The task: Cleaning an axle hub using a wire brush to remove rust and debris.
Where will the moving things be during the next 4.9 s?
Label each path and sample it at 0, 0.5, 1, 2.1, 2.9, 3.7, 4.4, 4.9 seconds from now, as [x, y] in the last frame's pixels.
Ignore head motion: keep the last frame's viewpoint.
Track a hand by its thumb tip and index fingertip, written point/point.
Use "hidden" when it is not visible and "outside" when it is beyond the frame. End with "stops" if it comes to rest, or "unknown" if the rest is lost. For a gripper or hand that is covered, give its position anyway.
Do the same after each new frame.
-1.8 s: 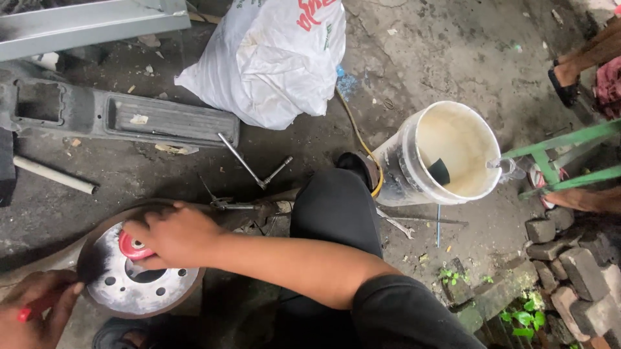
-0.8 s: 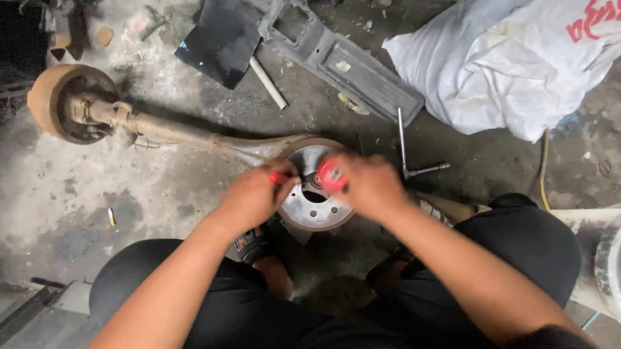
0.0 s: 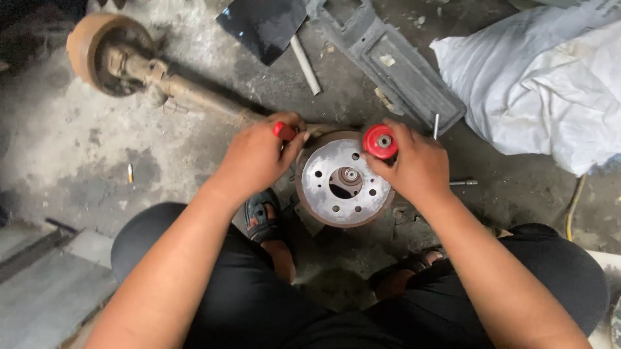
red wire cup brush: [380, 142] [320, 179] [332, 173] [357, 187] [357, 174] [363, 165] [364, 163] [340, 186]
red-handled paintbrush: [289, 133] [294, 127] [295, 138] [299, 144] stops
left hand: [307, 138]/[302, 128] [309, 131]/[306, 125] [308, 144]/[305, 135] [313, 150]/[310, 143] stops
right hand: [367, 159]/[386, 123] [325, 198]/[323, 163] [325, 194]/[325, 157] [350, 209]/[360, 181] [350, 197]/[361, 167] [353, 186]/[367, 159] [356, 184]/[372, 155] [338, 208]/[343, 176]

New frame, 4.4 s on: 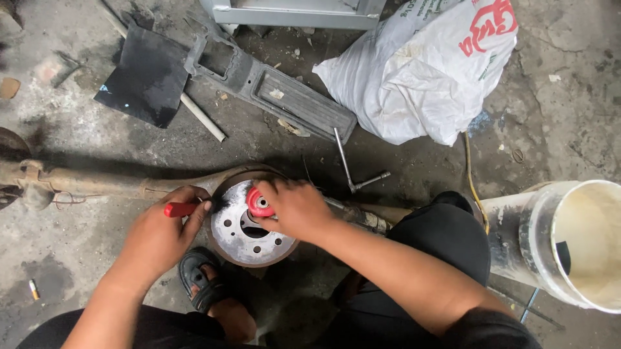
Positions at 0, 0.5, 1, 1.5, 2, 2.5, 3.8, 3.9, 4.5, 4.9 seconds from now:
red wire cup brush: [260, 202] [247, 230] [251, 221] [255, 193] [233, 199] [227, 230] [285, 205] [272, 229] [274, 217] [266, 222]
red-handled paintbrush: [189, 208] [189, 209] [190, 209] [181, 206] [160, 199] [157, 198] [204, 208] [203, 209] [204, 210] [199, 211]
left hand: [203, 210]/[204, 203] [203, 210]/[203, 200] [205, 209]/[205, 201] [197, 206]/[195, 197] [179, 195]/[173, 187] [174, 196]/[170, 193] [222, 210]/[219, 205] [221, 208]/[220, 203] [221, 212]/[215, 207] [214, 211]/[210, 210]
right hand: [260, 223]/[264, 192] [253, 252]/[246, 220] [254, 240]/[248, 211] [253, 215]/[250, 177] [238, 223]/[227, 184] [234, 251]/[215, 214] [285, 226]/[285, 194] [275, 253]/[270, 221] [275, 242]/[272, 212] [272, 243]/[263, 212]

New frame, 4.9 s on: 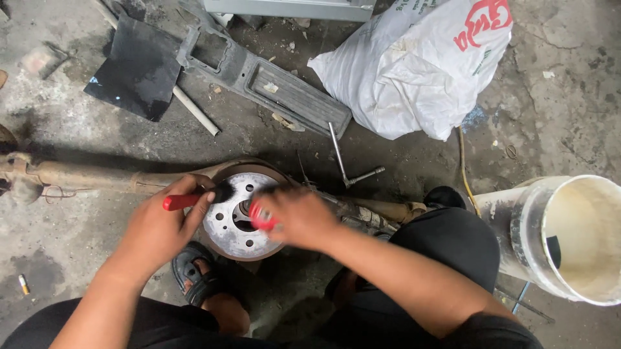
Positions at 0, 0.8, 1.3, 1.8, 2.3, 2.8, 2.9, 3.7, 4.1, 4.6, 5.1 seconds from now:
red wire cup brush: [262, 213] [254, 221] [262, 199] [250, 210] [246, 215] [241, 172] [223, 203] [275, 232] [291, 209] [325, 177] [282, 216]
red-handled paintbrush: [193, 200] [195, 202] [194, 201] [193, 200] [170, 198] [149, 200] [140, 200] [199, 210] [211, 205] [261, 229] [167, 210]
left hand: [208, 200]/[204, 199] [206, 205]/[205, 199] [206, 205]/[207, 197] [208, 202]/[202, 190] [187, 198]/[184, 191] [168, 208]/[168, 208] [158, 201]/[159, 196] [215, 211]/[215, 208] [234, 205]/[235, 200] [268, 234]/[273, 221] [188, 208]/[188, 205]
right hand: [268, 234]/[259, 202] [259, 240]/[251, 210] [261, 221]/[261, 191] [257, 233]/[246, 193] [251, 232]/[238, 198] [237, 190]/[234, 155] [220, 221]/[217, 192] [279, 250]/[271, 215] [285, 236]/[292, 201] [316, 197]/[327, 158] [280, 244]/[283, 207]

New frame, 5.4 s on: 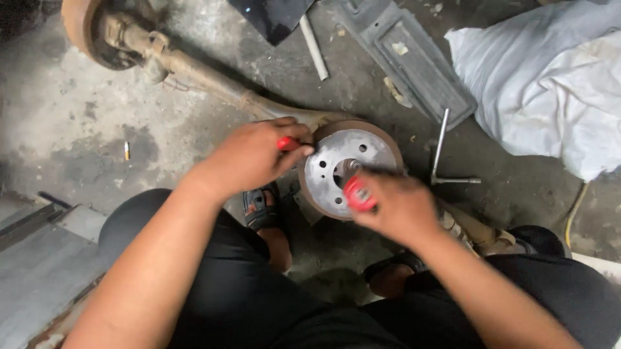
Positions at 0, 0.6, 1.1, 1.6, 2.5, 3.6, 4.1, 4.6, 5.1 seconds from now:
red wire cup brush: [360, 193] [338, 153] [367, 140] [430, 134] [354, 213] [315, 202] [352, 141] [447, 130] [494, 128]
red-handled paintbrush: [292, 144] [278, 120] [291, 133] [354, 203] [319, 150] [297, 135] [289, 128] [341, 161] [375, 180]
left hand: [310, 154]/[312, 142] [299, 127]/[292, 120] [308, 135]/[306, 122] [351, 215]/[375, 202] [338, 158]/[334, 153] [317, 136]/[314, 128] [313, 127]/[309, 122] [355, 174]/[361, 160] [365, 176]/[389, 173]
right hand: [352, 214]/[357, 176] [329, 175]/[339, 138] [353, 166]/[375, 133] [409, 151]/[439, 111] [346, 237]/[353, 196] [312, 220]/[310, 188] [343, 163]/[357, 126] [425, 145]/[458, 111] [468, 140]/[506, 113]

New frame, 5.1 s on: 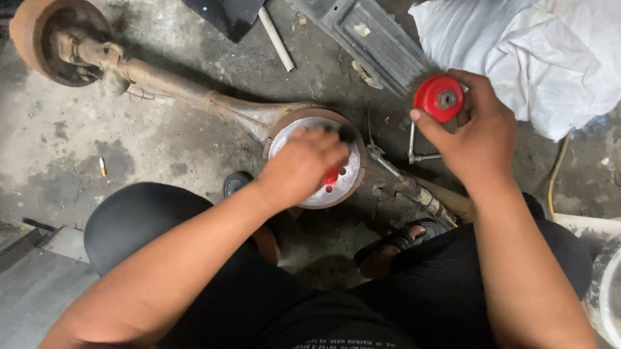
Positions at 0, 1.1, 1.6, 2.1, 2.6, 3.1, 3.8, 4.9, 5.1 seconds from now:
red wire cup brush: [439, 99] [315, 188] [300, 180] [318, 128] [324, 122] [294, 172] [361, 160] [355, 152] [314, 198]
red-handled paintbrush: [335, 165] [269, 128] [267, 123] [251, 116] [248, 114] [257, 116] [276, 130] [278, 136] [276, 128]
left hand: [326, 163]/[348, 156] [289, 128]/[282, 126] [289, 123]/[283, 119] [275, 115]/[270, 111] [273, 112]/[269, 109] [278, 116]/[273, 112] [299, 135]/[298, 128] [298, 138]/[296, 133] [293, 134]/[292, 126]
right hand: [415, 115]/[449, 83] [306, 211]/[309, 174] [293, 204]/[294, 165] [309, 154]/[316, 113] [314, 144]/[323, 102] [287, 195]/[289, 158] [351, 183]/[367, 149] [346, 177]/[356, 142] [312, 216]/[312, 189]

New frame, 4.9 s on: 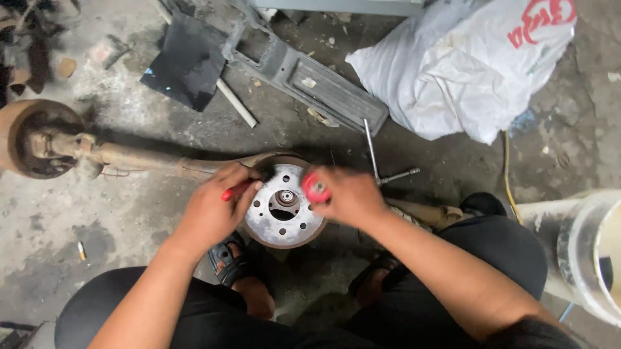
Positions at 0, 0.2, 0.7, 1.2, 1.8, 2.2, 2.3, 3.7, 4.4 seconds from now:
red wire cup brush: [316, 187] [289, 237] [300, 190] [307, 163] [269, 208] [266, 216] [282, 177] [302, 232] [356, 148]
red-handled paintbrush: [242, 188] [238, 182] [250, 187] [245, 185] [218, 171] [223, 173] [225, 176] [253, 184] [317, 258]
left hand: [259, 187]/[257, 182] [254, 184]/[253, 177] [261, 191]/[258, 185] [260, 192]/[256, 183] [237, 170]/[230, 167] [242, 171]/[234, 169] [241, 174]/[236, 172] [268, 181]/[259, 179] [328, 255]/[323, 254]
right hand: [314, 211]/[315, 179] [290, 255]/[285, 228] [300, 210]/[299, 183] [301, 184]/[305, 145] [275, 230]/[261, 193] [267, 236]/[257, 203] [280, 202]/[278, 166] [300, 257]/[299, 225] [343, 166]/[360, 130]

